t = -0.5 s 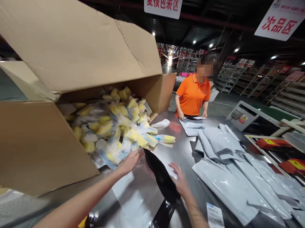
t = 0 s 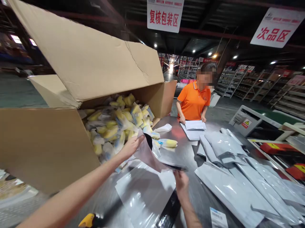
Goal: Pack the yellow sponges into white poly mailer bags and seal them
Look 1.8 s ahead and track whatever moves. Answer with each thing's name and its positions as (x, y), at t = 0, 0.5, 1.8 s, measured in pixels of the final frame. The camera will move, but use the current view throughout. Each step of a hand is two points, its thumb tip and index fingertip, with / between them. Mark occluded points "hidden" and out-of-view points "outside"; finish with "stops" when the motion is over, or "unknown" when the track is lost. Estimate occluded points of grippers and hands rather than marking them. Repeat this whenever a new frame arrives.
white poly mailer bag: (155, 158) (168, 195) (169, 221)
right hand: (174, 170)/(172, 168) (192, 218)/(191, 224) outside

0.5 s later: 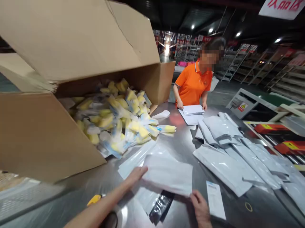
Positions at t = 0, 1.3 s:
white poly mailer bag: (168, 175) (169, 195)
left hand: (150, 170)/(146, 179) (159, 199)/(160, 183)
right hand: (190, 192)/(189, 196) (186, 203)/(189, 208)

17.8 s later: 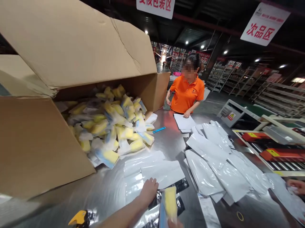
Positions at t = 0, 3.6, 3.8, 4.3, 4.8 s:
white poly mailer bag: (162, 175) (161, 210) (160, 210) (162, 208) (156, 205)
left hand: (155, 188)/(157, 187) (137, 194)/(136, 203) (137, 196)/(138, 193) (147, 211)/(153, 198) (147, 185)/(147, 190)

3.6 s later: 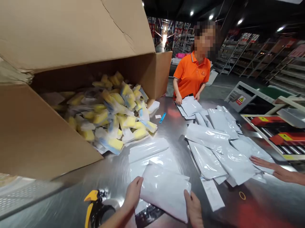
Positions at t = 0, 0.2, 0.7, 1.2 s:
white poly mailer bag: (165, 190) (164, 190) (166, 189) (160, 187)
left hand: (142, 177)/(142, 185) (142, 178)/(143, 176) (153, 190)/(158, 180) (150, 170)/(151, 174)

